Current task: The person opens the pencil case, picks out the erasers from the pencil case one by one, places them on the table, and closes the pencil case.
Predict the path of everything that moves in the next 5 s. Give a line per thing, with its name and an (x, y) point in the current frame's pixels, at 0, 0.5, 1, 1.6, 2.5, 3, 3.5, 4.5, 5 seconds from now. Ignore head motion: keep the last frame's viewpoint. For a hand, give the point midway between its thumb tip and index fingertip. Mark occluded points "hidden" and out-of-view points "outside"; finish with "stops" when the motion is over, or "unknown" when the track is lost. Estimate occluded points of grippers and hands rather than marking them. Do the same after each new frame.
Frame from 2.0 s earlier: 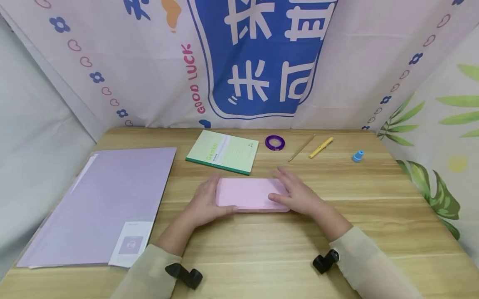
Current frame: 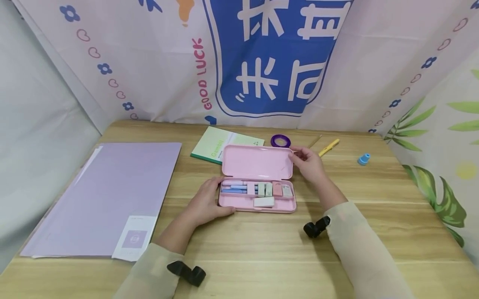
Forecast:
white eraser: (263, 202) (263, 202) (263, 202) (267, 201) (357, 180) (364, 183) stops
right hand: (283, 151) (283, 170) (266, 201) (268, 202) (355, 182) (362, 184) (361, 180) (280, 194) (282, 191)

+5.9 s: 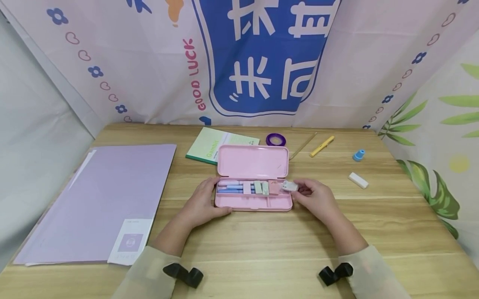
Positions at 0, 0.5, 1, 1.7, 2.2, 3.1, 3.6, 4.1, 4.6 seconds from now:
grey-white printed eraser: (290, 186) (336, 183) (349, 184) stops
salmon pink eraser: (273, 188) (273, 188) (273, 188) (273, 188) (273, 188) (275, 187) (286, 184) (330, 185) (342, 191)
right hand: (287, 187) (332, 183) (345, 186) (324, 183) (277, 189) (269, 189) (282, 186) (327, 186) (339, 193)

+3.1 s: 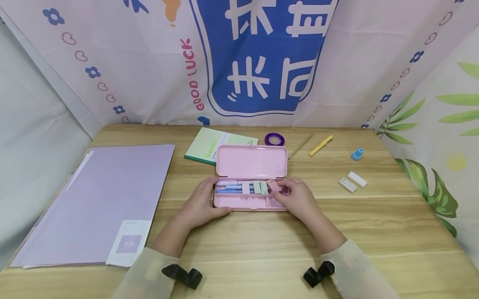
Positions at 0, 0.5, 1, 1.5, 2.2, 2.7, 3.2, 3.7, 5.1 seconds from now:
salmon pink eraser: (274, 187) (285, 184) (329, 184) (341, 190) stops
pale green eraser: (263, 188) (263, 188) (263, 188) (263, 188) (263, 188) (263, 188) (264, 188) (265, 186) (372, 195)
right hand: (268, 189) (281, 185) (326, 186) (338, 192) (317, 186) (264, 191) (258, 192) (258, 189) (367, 197)

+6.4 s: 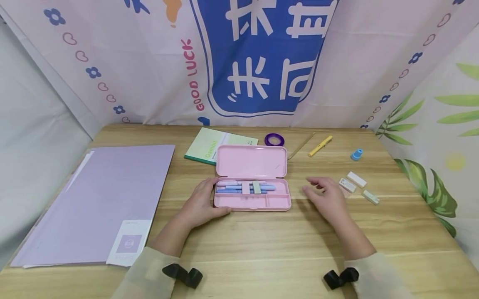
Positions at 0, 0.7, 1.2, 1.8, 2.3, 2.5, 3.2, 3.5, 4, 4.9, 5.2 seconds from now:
pale green eraser: (257, 188) (257, 187) (258, 186) (270, 183) (317, 182) (336, 186) (360, 200) stops
right hand: (299, 183) (250, 189) (252, 188) (266, 185) (313, 184) (331, 187) (357, 202) (356, 201) (322, 186) (241, 190) (238, 190)

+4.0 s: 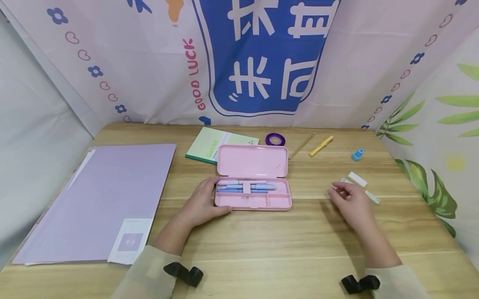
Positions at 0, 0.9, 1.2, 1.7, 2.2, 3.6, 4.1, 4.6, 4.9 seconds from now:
light pink eraser: (246, 187) (246, 187) (246, 187) (251, 186) (286, 183) (354, 207) hidden hidden hidden
right hand: (322, 186) (241, 189) (239, 189) (245, 188) (282, 186) (349, 208) (328, 185) (284, 153) (279, 151)

